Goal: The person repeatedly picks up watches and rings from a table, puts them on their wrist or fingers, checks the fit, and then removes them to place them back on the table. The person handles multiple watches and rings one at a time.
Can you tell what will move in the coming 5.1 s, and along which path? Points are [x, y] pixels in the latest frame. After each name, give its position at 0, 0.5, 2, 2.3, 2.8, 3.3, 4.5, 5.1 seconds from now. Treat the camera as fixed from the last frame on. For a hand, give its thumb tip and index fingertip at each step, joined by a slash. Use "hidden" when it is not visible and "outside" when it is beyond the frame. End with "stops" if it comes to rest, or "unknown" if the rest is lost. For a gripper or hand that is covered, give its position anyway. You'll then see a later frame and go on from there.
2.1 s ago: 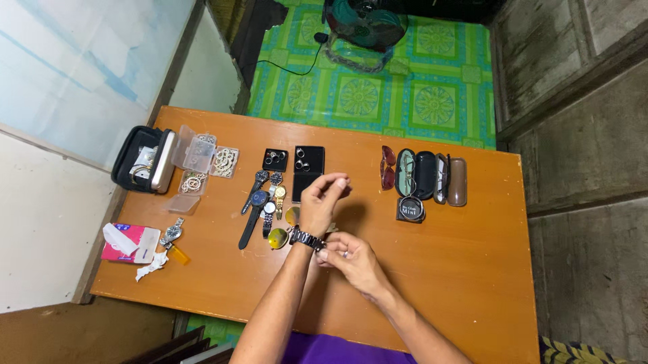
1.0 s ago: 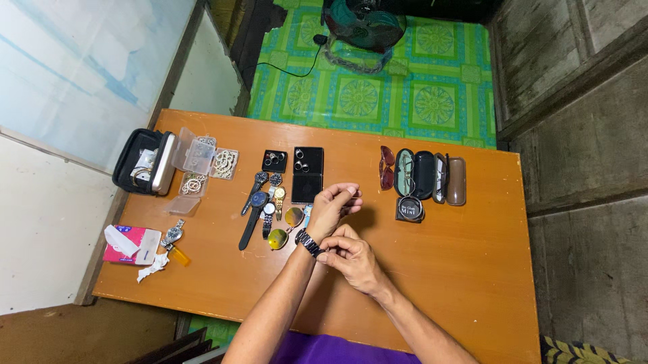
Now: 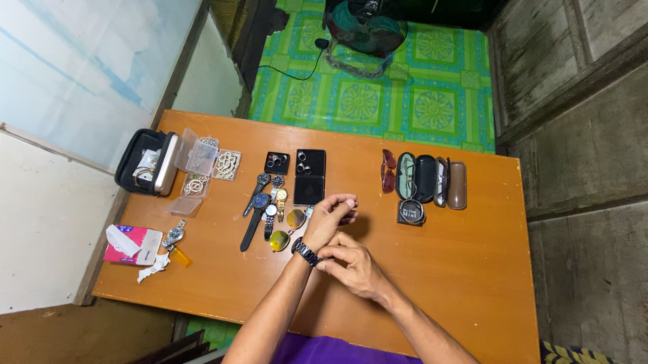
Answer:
black metal-band watch: [306, 252] [299, 252] [302, 277] [301, 272] [303, 270] [298, 267] [278, 270] [251, 284]
silver ring: hidden hidden [360, 224] [365, 223] [360, 215] [347, 211] [335, 213] hidden
left hand: [349, 203]/[354, 199] [340, 201]/[348, 205] [345, 230]/[358, 214] [348, 230]/[360, 215] [343, 220]/[354, 210] [337, 217]/[345, 205] [316, 221]/[320, 216] [287, 230]/[291, 225]
right hand: [322, 267]/[318, 259] [332, 252]/[330, 238] [337, 268]/[320, 216] [340, 266]/[325, 214] [342, 271]/[325, 217] [356, 229]/[358, 208] [336, 218]/[335, 210] [326, 201]/[316, 192]

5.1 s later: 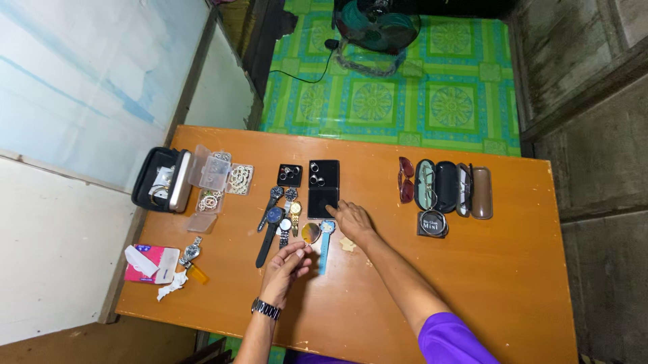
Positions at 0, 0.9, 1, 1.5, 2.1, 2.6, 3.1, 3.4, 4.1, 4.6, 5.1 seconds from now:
black metal-band watch: [266, 309] [276, 303] [281, 300] [289, 302] [277, 309] [269, 310] [274, 306] [274, 305] [313, 262] [321, 270] [327, 273]
open black ring box: [323, 189] [354, 198] [359, 202] [364, 208] [372, 209] stops
left hand: [300, 251]/[305, 244] [309, 248]/[313, 241] [316, 247]/[321, 240] [324, 250]/[328, 243] [317, 259]/[320, 251] [308, 260]/[311, 253] [314, 258]/[316, 250] [315, 257]/[317, 249] [337, 207]/[344, 205] [326, 208]/[330, 204] [329, 209]/[334, 204]
right hand: [339, 215]/[328, 206] [368, 224]/[353, 214] [374, 227]/[357, 217] [385, 218]/[379, 209] [373, 184]/[374, 181] [375, 182]/[381, 181] [378, 197]/[384, 202] [385, 197]/[390, 202] [344, 271]/[344, 256] [332, 287]/[336, 270] [346, 294]/[348, 277]

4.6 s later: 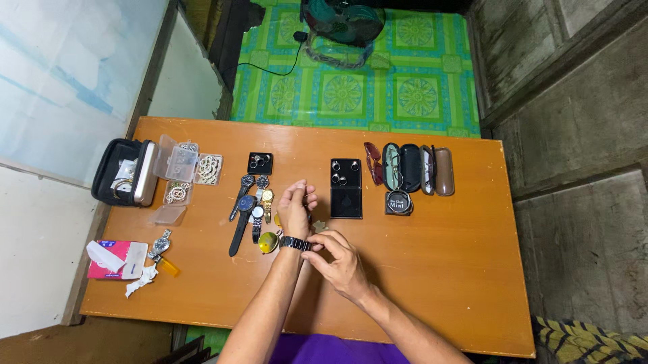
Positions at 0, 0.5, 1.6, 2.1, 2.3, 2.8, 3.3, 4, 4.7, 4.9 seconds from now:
black metal-band watch: [296, 244] [302, 247] [335, 221] [338, 225] [327, 227] [330, 222] [329, 217] [314, 185] [317, 168] [316, 166]
left hand: [299, 186]/[304, 182] [302, 187]/[307, 182] [331, 222]/[346, 221] [330, 234]/[335, 227] [318, 220]/[320, 213] [327, 234]/[327, 218] [325, 229]/[327, 218] [314, 189]/[315, 185] [315, 171]/[315, 171] [314, 169]/[311, 168]
right hand: [306, 255]/[310, 240] [320, 261]/[321, 245] [332, 234]/[331, 230] [346, 212]/[340, 214] [340, 232]/[331, 226] [337, 229]/[333, 220] [334, 223]/[331, 218] [363, 228]/[370, 211] [356, 232]/[364, 206] [356, 233]/[364, 206]

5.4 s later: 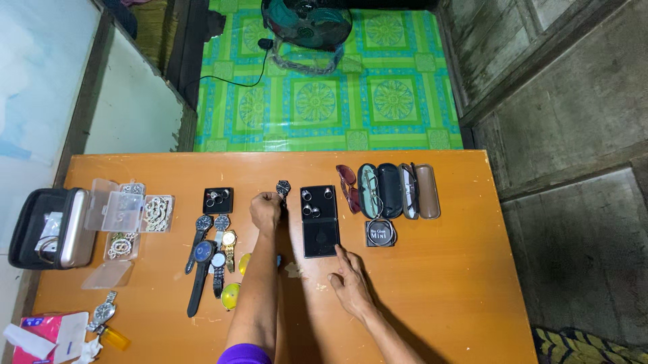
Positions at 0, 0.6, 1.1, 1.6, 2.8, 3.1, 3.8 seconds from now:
large silver ring with dark stone: [315, 211] [315, 211] [315, 211] [315, 211] [315, 212] [298, 239] [307, 285]
left hand: [280, 195]/[275, 198] [274, 239]/[276, 236] [249, 298]/[252, 293] [254, 295]/[257, 289] [249, 306]/[251, 298] [274, 279]/[278, 262] [299, 298]/[310, 277]
right hand: [331, 277]/[339, 245] [331, 278]/[338, 246] [330, 285]/[338, 251] [335, 292]/[337, 275] [316, 212]/[313, 205] [301, 246]/[299, 235] [315, 301]/[309, 293]

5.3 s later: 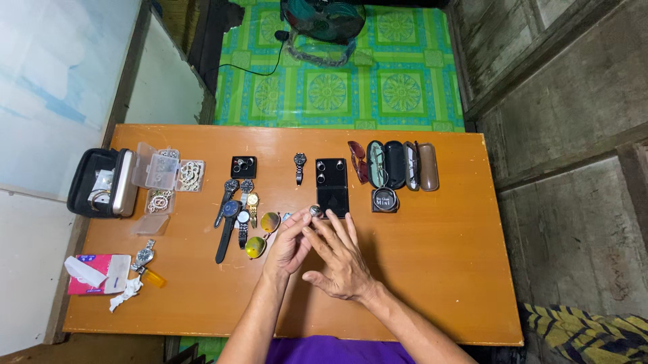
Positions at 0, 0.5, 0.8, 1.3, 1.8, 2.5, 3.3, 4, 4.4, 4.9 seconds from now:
large silver ring with dark stone: [315, 210] [329, 217] [333, 220] [335, 217] [321, 201] [337, 218] [346, 227] [353, 233] [336, 226] [343, 223]
gold watch: [252, 202] [252, 202] [252, 202] [252, 202] [252, 202] [252, 202] [252, 202] [252, 197] [253, 195] [268, 195]
left hand: [305, 216]/[316, 209] [320, 221]/[332, 214] [322, 224]/[333, 215] [324, 219]/[333, 213] [311, 208]/[319, 200] [324, 221]/[334, 214] [309, 229]/[312, 224] [263, 204]/[254, 189] [264, 207]/[262, 197] [271, 204]/[264, 194]
right hand: [305, 277]/[308, 227] [310, 273]/[302, 222] [312, 272]/[302, 222] [313, 268]/[304, 218] [311, 278]/[304, 224] [308, 278]/[295, 223] [357, 221]/[345, 200] [336, 245]/[323, 230] [316, 239]/[310, 221] [318, 236]/[313, 219]

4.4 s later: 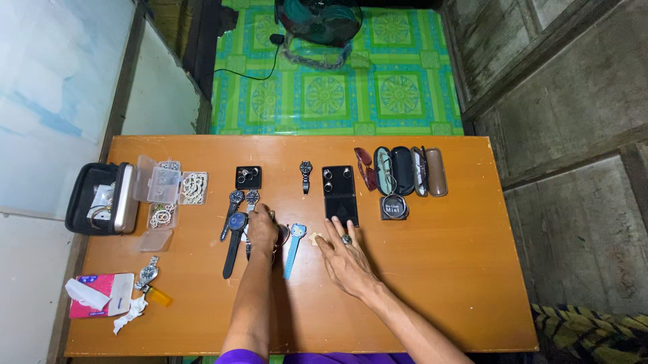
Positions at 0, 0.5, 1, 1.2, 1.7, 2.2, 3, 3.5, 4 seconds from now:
gold watch: [258, 210] [276, 212] [307, 243] [312, 248] [320, 251] [321, 248] [302, 267] [304, 264] [303, 262]
left hand: [268, 220]/[265, 210] [276, 218]/[269, 208] [307, 239]/[296, 221] [307, 243]/[298, 225] [312, 248]/[308, 238] [313, 246]/[308, 238] [327, 228]/[322, 191] [342, 231]/[328, 188] [338, 227]/[322, 188]
right hand: [327, 255]/[319, 236] [329, 252]/[322, 234] [312, 251]/[314, 221] [315, 252]/[317, 224] [321, 252]/[326, 227] [322, 250]/[326, 226] [314, 264]/[309, 237] [312, 263]/[309, 239] [311, 263]/[304, 243]

